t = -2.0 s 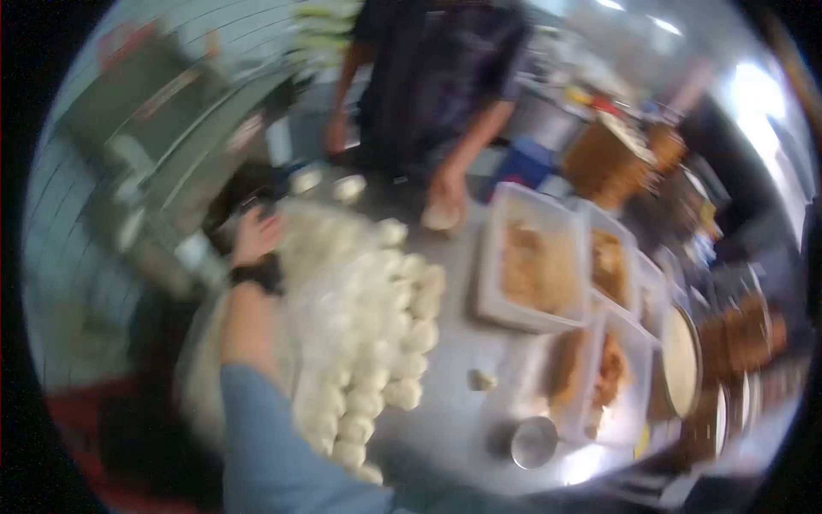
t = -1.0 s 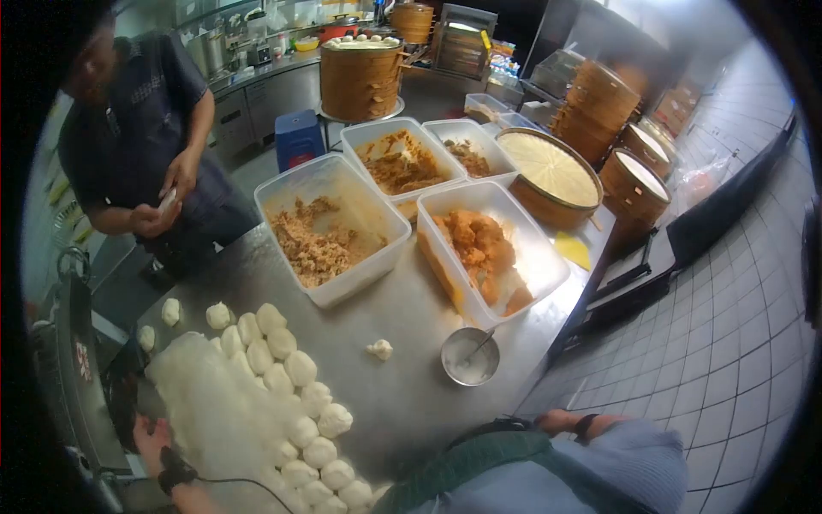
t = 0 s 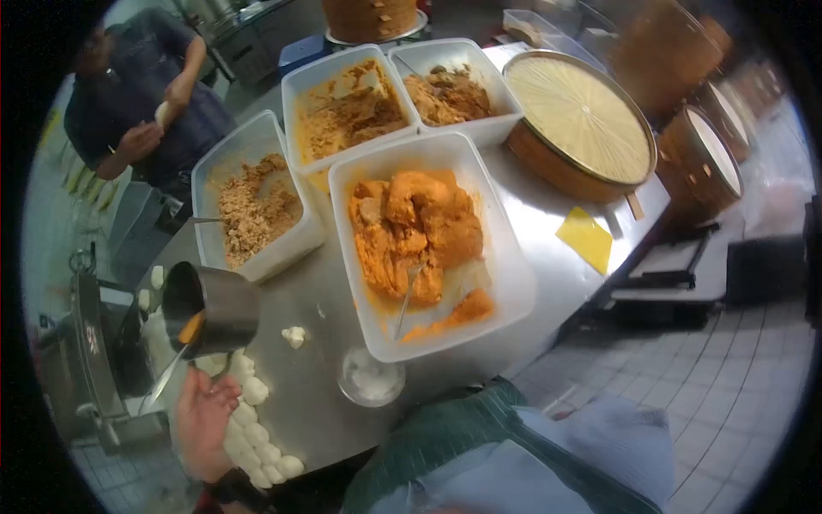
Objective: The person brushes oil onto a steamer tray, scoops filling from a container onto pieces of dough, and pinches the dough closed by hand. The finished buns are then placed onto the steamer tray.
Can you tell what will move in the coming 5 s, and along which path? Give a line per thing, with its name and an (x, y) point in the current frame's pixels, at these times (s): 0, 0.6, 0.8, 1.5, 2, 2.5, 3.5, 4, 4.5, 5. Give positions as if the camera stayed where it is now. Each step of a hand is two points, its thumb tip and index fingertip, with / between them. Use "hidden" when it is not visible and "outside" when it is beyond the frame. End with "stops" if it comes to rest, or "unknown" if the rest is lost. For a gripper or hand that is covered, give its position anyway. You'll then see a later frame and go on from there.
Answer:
metal oil mug: (209, 310) (321, 219) (389, 187) (549, 167) (544, 151) (539, 143) (462, 167) (473, 170) (479, 165) (498, 158)
wooden-handled oil brush: (191, 329) (338, 253) (463, 200) (625, 137) (625, 101) (636, 71) (592, 88) (606, 64) (581, 118) (616, 146)
left hand: (186, 368)/(201, 389) (280, 311)/(304, 350) (389, 250)/(400, 294) (603, 165)/(603, 192) (596, 152)/(598, 178) (592, 135)/(597, 158) (534, 138)/(551, 156) (539, 134)/(552, 151) (554, 130)/(563, 151) (564, 135)/(575, 157)
right hand: (533, 424)/(534, 424) (595, 304)/(592, 310) (629, 186)/(615, 172) (638, 144)/(631, 133) (633, 85)/(627, 86) (644, 72)/(641, 69) (585, 79)/(586, 81) (596, 50)/(599, 55) (585, 90)/(583, 98) (621, 128)/(617, 132)

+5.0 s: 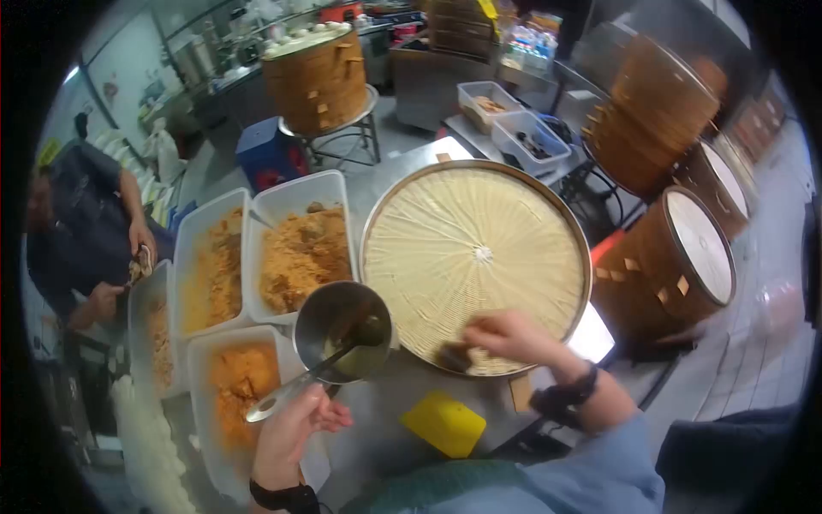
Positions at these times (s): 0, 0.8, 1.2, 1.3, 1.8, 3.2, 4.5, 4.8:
metal oil mug: (344, 333) (396, 334) (393, 320) (392, 316) (345, 304) (299, 345) (191, 424) (150, 439)
wooden-handled oil brush: (462, 351) (379, 347) (417, 313) (422, 304) (492, 310) (581, 246) (183, 313) (124, 481)
left hand: (311, 387)/(323, 413) (355, 389)/(362, 406) (352, 374)/(356, 406) (355, 371)/(360, 401) (314, 360)/(325, 390) (268, 402)/(285, 428) (186, 490)/(206, 507) (145, 493)/(159, 507)
right hand: (478, 323)/(478, 322) (408, 365)/(409, 353) (442, 290)/(438, 295) (461, 271)/(450, 280) (506, 291)/(500, 293) (573, 229)/(574, 237) (219, 347)/(219, 314) (141, 492)/(131, 490)

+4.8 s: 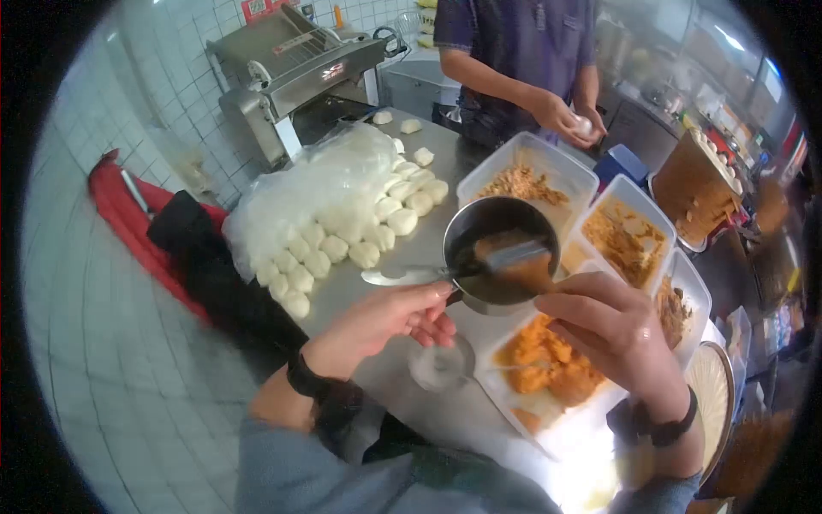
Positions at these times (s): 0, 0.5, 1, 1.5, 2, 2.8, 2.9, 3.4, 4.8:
metal oil mug: (501, 254) (307, 115) (324, 120) (315, 126) hidden hidden hidden (315, 129) (315, 129)
wooden-handled oil brush: (527, 270) (323, 127) (318, 120) hidden hidden hidden hidden hidden hidden
left hand: (435, 281)/(426, 314) (314, 137)/(313, 154) (312, 128)/(312, 135) (303, 133)/(307, 143) (329, 310)/(332, 326) (357, 410)/(351, 415) (352, 408)/(346, 414) (338, 390)/(334, 399) (306, 387)/(316, 402)
right hand: (564, 327)/(552, 303) (375, 197)/(382, 163) (299, 91)/(279, 116) (344, 74)/(352, 146) (701, 403)/(655, 409) outside outside (447, 510)/(443, 500) (498, 507)/(493, 501)

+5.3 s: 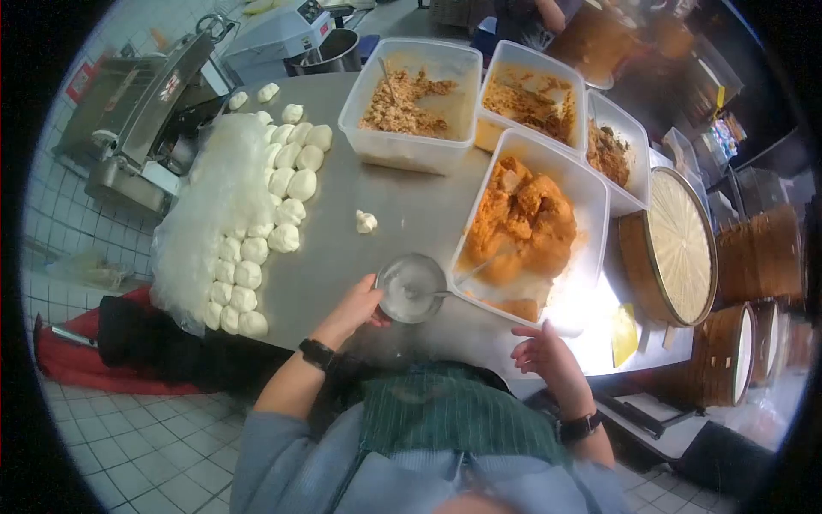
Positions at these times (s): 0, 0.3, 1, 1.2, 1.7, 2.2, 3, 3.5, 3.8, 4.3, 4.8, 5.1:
small steel bowl: (411, 288) (412, 221) (418, 195) stops
white dough piece: (284, 238) (284, 238) (290, 235) (290, 239) (309, 256) (343, 269) (351, 272) (349, 268) (319, 264) (365, 265) (429, 247) (471, 234)
metal fork: (483, 266) (483, 266) (483, 266) (483, 266) (483, 266) (483, 266) (483, 266) (483, 266) (483, 266) (483, 266) (521, 244) (565, 285)
left hand: (384, 289)/(388, 284) (391, 230)/(392, 226) (298, 244)/(290, 245) (284, 240)/(275, 236) (298, 260)/(298, 247) (334, 273)/(331, 264) (346, 252)/(346, 254) (335, 251)/(340, 254) (299, 242)/(308, 242) (355, 238)/(378, 225) (434, 223)/(437, 201) (483, 217)/(489, 203)
right hand: (544, 325)/(515, 334) (557, 313)/(521, 335) (370, 301)/(367, 304) (323, 254)/(327, 252) (305, 253)/(311, 248) (345, 265)/(341, 244) (367, 298)/(360, 274) (358, 264)/(358, 251) (333, 273)/(339, 262) (488, 270)/(485, 267) (521, 274)/(520, 273) (585, 262)/(587, 265)

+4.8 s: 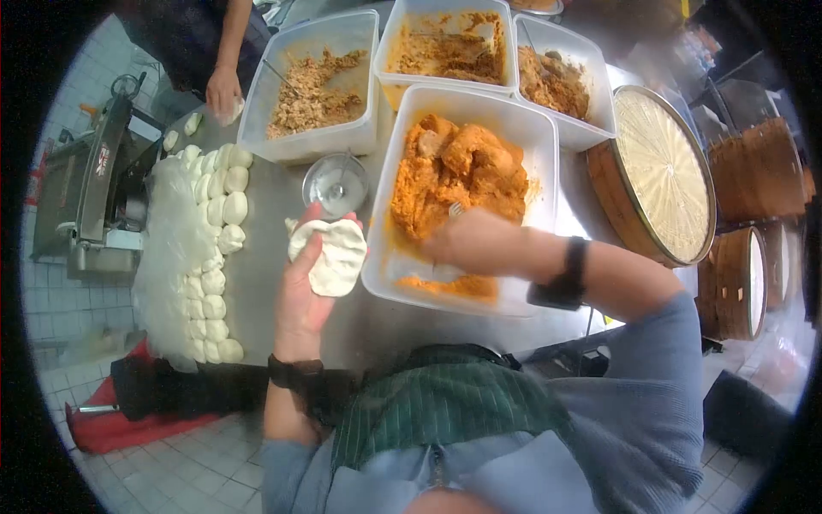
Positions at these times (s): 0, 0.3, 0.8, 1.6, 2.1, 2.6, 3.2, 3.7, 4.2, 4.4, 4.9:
white dough piece: (329, 256) (370, 229) (374, 226) (365, 223) (398, 218) (403, 222) (409, 221) (433, 211) (436, 199) (442, 205) (441, 213)
metal fork: (453, 215) (514, 253) (498, 274) (427, 272) (517, 226) (510, 180) (492, 189) (501, 210) (513, 205) (483, 202) (504, 169)
left hand: (315, 235)/(322, 205) (366, 213)/(374, 192) (375, 223)/(375, 200) (365, 218)/(365, 201) (388, 197)/(395, 188) (397, 203)/(398, 195) (400, 203)/(407, 193) (449, 195)/(445, 182) (452, 195)/(444, 170) (456, 205)/(450, 179) (448, 209)/(445, 181)
right hand: (451, 253)/(452, 252) (524, 228)/(529, 230) (527, 277)/(531, 279) (448, 276)/(456, 278) (536, 238)/(532, 235) (525, 195)/(526, 192) (494, 198)/(498, 201) (507, 219)/(508, 220) (538, 234)/(524, 207) (522, 236)/(510, 206) (538, 214)/(531, 193)

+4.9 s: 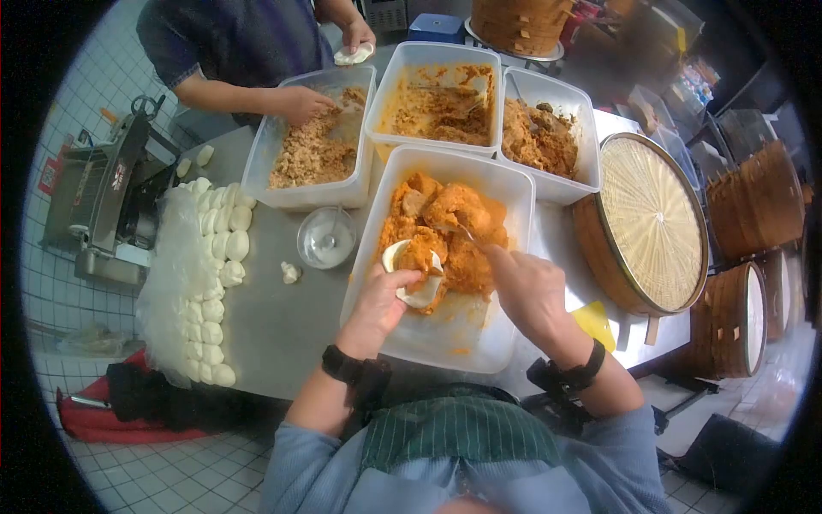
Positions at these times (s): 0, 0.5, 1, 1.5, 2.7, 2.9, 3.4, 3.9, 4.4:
white dough piece: (414, 272) (410, 269) (426, 275) (436, 291) (447, 292) (442, 303) (439, 296) (445, 285) (442, 287)
metal fork: (469, 235) (460, 267) (469, 242) hidden hidden hidden hidden hidden hidden
left hand: (418, 270)/(419, 242) (413, 255)/(414, 242) (423, 264)/(432, 248) (429, 280)/(443, 261) (431, 280)/(454, 274) (443, 292)/(458, 277) (432, 287)/(451, 272) (431, 283)/(446, 261) (432, 287)/(448, 259)
right hand: (502, 276)/(495, 256) (491, 290)/(482, 272) (488, 263)/(483, 258) (468, 298)/(467, 278) (480, 290)/(484, 282) (466, 304)/(471, 289) (469, 293)/(472, 279) (465, 288)/(470, 276) (464, 287)/(469, 275)

